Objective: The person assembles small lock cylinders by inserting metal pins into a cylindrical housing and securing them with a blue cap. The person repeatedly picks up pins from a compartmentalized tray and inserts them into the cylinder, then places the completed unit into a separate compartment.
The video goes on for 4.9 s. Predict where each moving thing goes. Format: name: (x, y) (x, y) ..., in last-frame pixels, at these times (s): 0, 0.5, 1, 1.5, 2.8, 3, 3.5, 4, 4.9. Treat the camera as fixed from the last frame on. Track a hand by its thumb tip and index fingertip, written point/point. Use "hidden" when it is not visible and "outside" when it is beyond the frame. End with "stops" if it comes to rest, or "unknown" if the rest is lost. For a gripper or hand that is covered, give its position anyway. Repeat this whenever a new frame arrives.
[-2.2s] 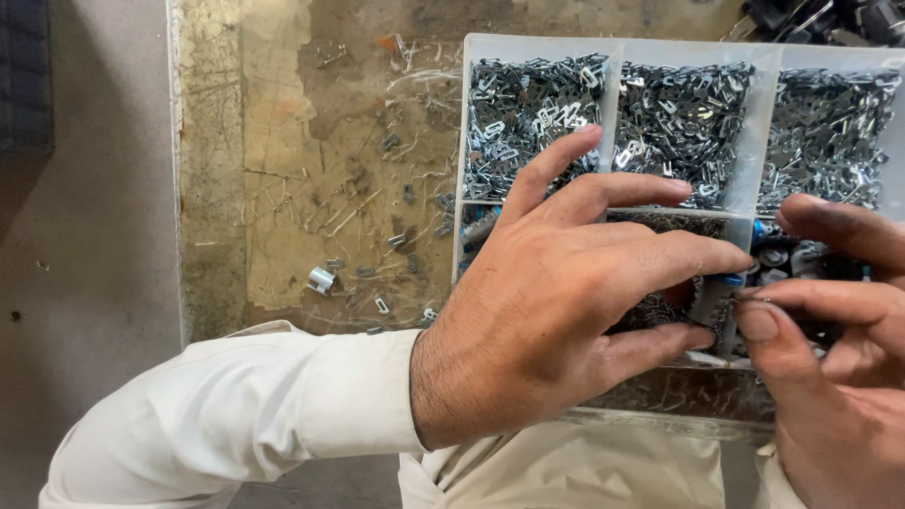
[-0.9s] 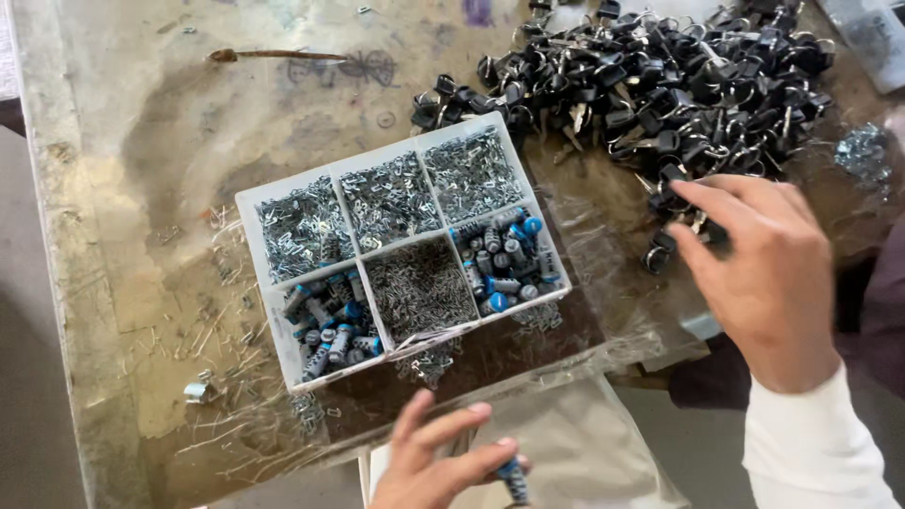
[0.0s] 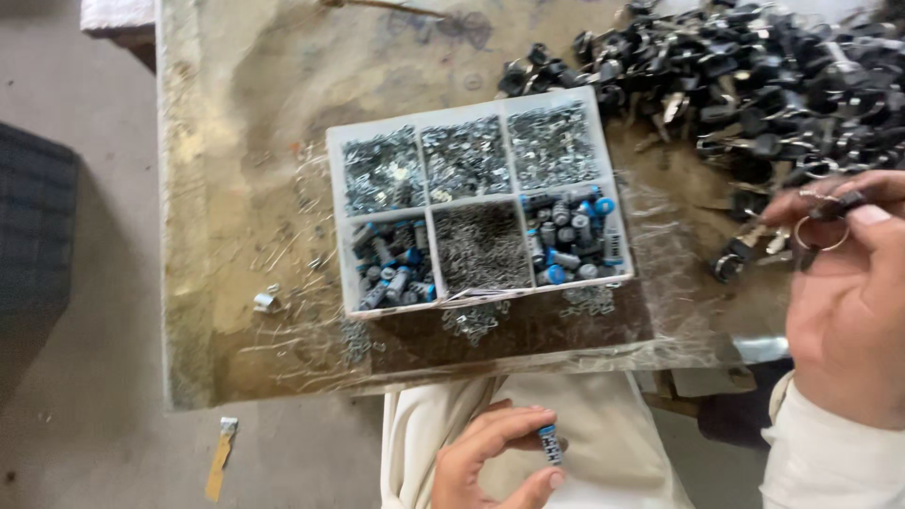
grey lock cylinder with blue cap: (550, 444) (535, 431) (521, 417) (496, 405) (504, 400) (504, 402) (416, 393) (410, 394) (387, 396)
black-headed keys on a ring: (826, 219) (579, 241) (568, 249) stops
left hand: (558, 476)/(545, 418) (542, 461)/(531, 406) (528, 443)/(516, 390) (507, 432)/(490, 381) (509, 429)/(501, 373) (510, 431)/(501, 372) (430, 417)/(404, 364) (427, 415)/(401, 373) (402, 417)/(376, 376)
right hand: (830, 205)/(832, 193) (561, 246)/(554, 219) (597, 305)/(585, 274) (532, 354)/(530, 328) (523, 399)/(524, 378) (526, 402)/(522, 376) (432, 389)/(405, 350) (448, 390)/(437, 367) (417, 384)/(402, 364)

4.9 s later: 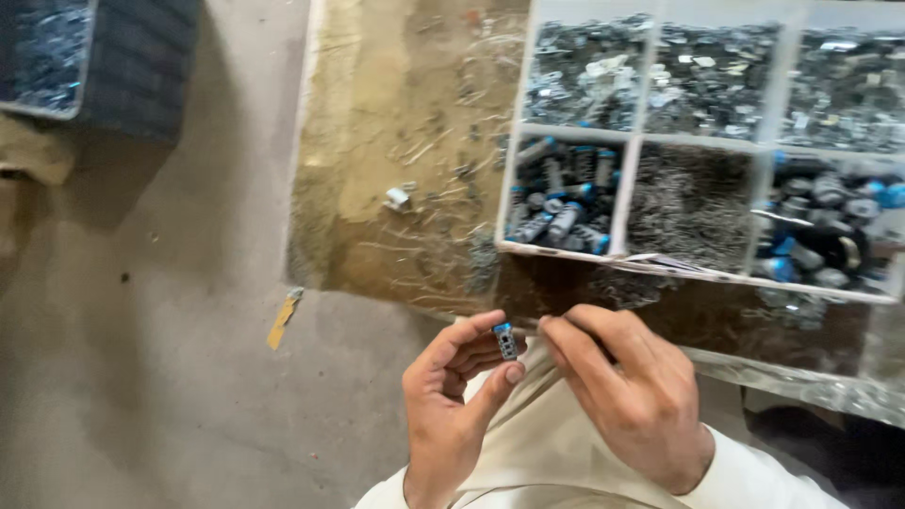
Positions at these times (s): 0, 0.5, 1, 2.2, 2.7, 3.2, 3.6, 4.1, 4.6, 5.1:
grey lock cylinder with blue cap: (506, 342) (607, 376) (629, 387) (663, 395) (665, 398) (663, 395) (671, 404) (668, 398) (535, 354) (504, 339)
left hand: (519, 370)/(497, 317) (613, 411)/(603, 347) (630, 421)/(623, 355) (670, 431)/(662, 365) (667, 433)/(665, 366) (666, 433)/(660, 368) (676, 439)/(670, 373) (668, 435)/(666, 367) (548, 383)/(532, 326) (512, 363)/(498, 313)
right hand: (554, 345)/(551, 321) (650, 389)/(661, 369) (649, 399)/(655, 375) (679, 416)/(692, 395) (679, 414)/(690, 397) (731, 389)/(739, 360) (689, 417)/(704, 393) (683, 413)/(697, 392) (566, 351)/(553, 306) (531, 327)/(529, 281)

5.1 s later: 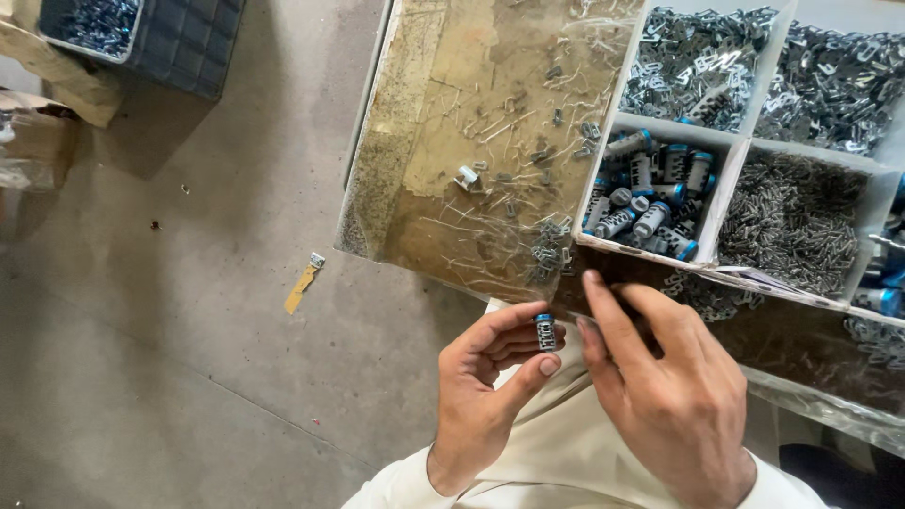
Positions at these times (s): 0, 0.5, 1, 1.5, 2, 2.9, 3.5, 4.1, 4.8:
grey lock cylinder with blue cap: (546, 334) (574, 352) (672, 388) (669, 396) (685, 408) (708, 411) (705, 411) (699, 437) (674, 419)
black-headed keys on a ring: (891, 249) (891, 249) (891, 249) (891, 249) (891, 249) (891, 249) (891, 249) (891, 249) (785, 441)
left hand: (554, 360)/(541, 306) (589, 382)/(571, 324) (672, 422)/(670, 354) (673, 431)/(664, 367) (693, 446)/(680, 378) (706, 446)/(706, 377) (698, 444)/(708, 376) (698, 461)/(700, 419) (674, 438)/(674, 405)
right hand: (582, 324)/(589, 277) (623, 383)/(630, 356) (694, 418)/(708, 397) (781, 407)/(792, 381) (838, 402)/(870, 374) (716, 441)/(738, 419) (735, 437)/(746, 410) (887, 385)/outside (778, 432)/(781, 400)

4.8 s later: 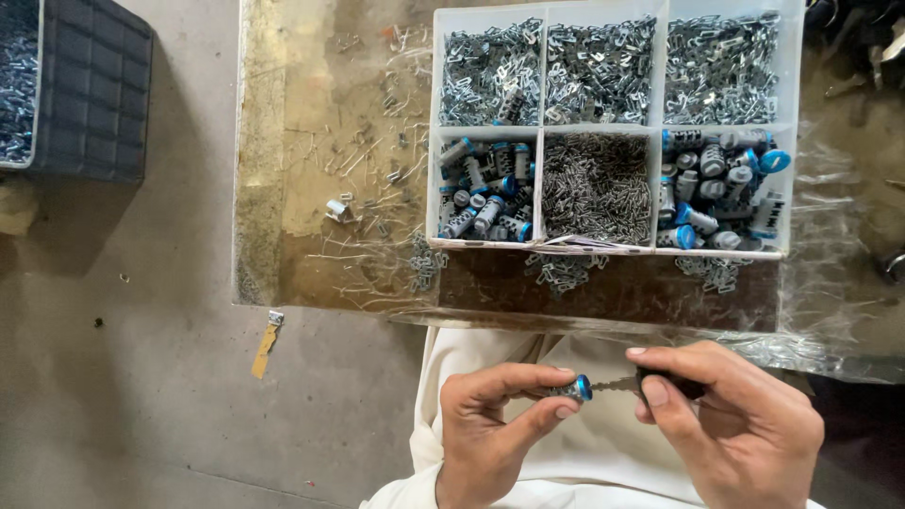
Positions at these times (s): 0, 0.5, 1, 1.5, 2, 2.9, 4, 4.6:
grey lock cylinder with blue cap: (568, 390) (549, 451) hidden hidden hidden hidden hidden hidden
black-headed keys on a ring: (667, 386) (594, 440) hidden hidden hidden hidden hidden hidden
grey lock cylinder with blue cap: (488, 215) (488, 215) (488, 215) (511, 316) (553, 271) (627, 153) (623, 168) (626, 163)
left hand: (571, 408)/(566, 377) (542, 396)/(517, 339) (509, 375)/(510, 340) (519, 378)/(484, 315) (560, 311)/(543, 239) (623, 199)/(636, 123) (613, 217)/(634, 142) (616, 214)/(638, 137)
right hand: (655, 379)/(652, 351) (567, 454)/(556, 417) (516, 259)/(520, 199) (534, 323)/(529, 298) (649, 237)/(666, 178) (652, 229)/(660, 200) (651, 234)/(666, 198) (658, 216)/(672, 193)

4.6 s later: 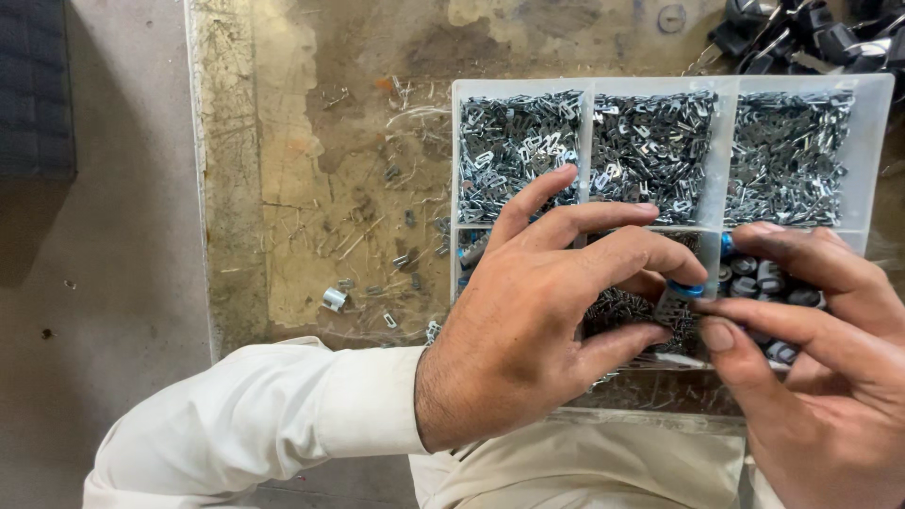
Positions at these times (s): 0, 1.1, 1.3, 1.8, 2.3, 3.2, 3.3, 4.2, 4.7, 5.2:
grey lock cylinder with blue cap: (677, 303) (685, 313) (682, 317) (672, 297) (681, 306) (679, 316) (680, 317) (681, 321) (678, 304) (703, 301)
left hand: (660, 348)/(693, 273) (667, 361)/(699, 286) (665, 363)/(696, 288) (664, 333)/(697, 258) (675, 354)/(701, 264) (659, 363)/(697, 290) (658, 362)/(698, 291) (675, 374)/(692, 291) (666, 344)/(696, 267) (683, 325)/(717, 258)
right hand: (698, 324)/(714, 297) (711, 331)/(726, 319) (706, 321)/(721, 312) (671, 335)/(690, 305) (680, 328)/(704, 306) (697, 331)/(721, 327) (698, 330)/(721, 329) (692, 321)/(718, 327) (714, 312)/(716, 317) (813, 345)/(851, 299)

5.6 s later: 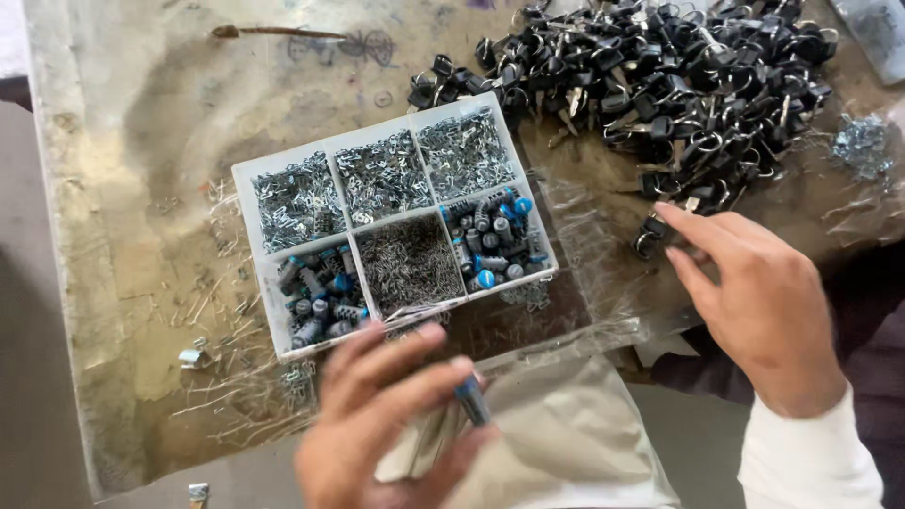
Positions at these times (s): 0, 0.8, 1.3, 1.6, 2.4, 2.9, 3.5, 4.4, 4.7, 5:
grey lock cylinder with blue cap: (472, 400) (526, 472) (508, 442) (498, 425) (498, 424) (496, 422) (497, 419) (501, 420) (498, 419) (493, 415)
black-headed keys on a ring: (655, 230) (543, 240) (522, 264) (523, 256) stops
left hand: (490, 432)/(461, 374) (538, 506)/(517, 449) (521, 472)/(502, 420) (514, 452)/(492, 401) (511, 452)/(492, 401) (509, 446)/(489, 399) (507, 447)/(488, 394) (512, 446)/(493, 395) (511, 446)/(490, 397) (503, 443)/(482, 393)
right hand: (671, 252)/(664, 207) (533, 260)/(528, 229) (514, 271)/(508, 249) (560, 319)/(551, 300) (542, 346)/(538, 325) (548, 369)/(538, 347) (527, 419)/(528, 399) (535, 359)/(528, 332) (535, 385)/(535, 367) (528, 412)/(527, 396)

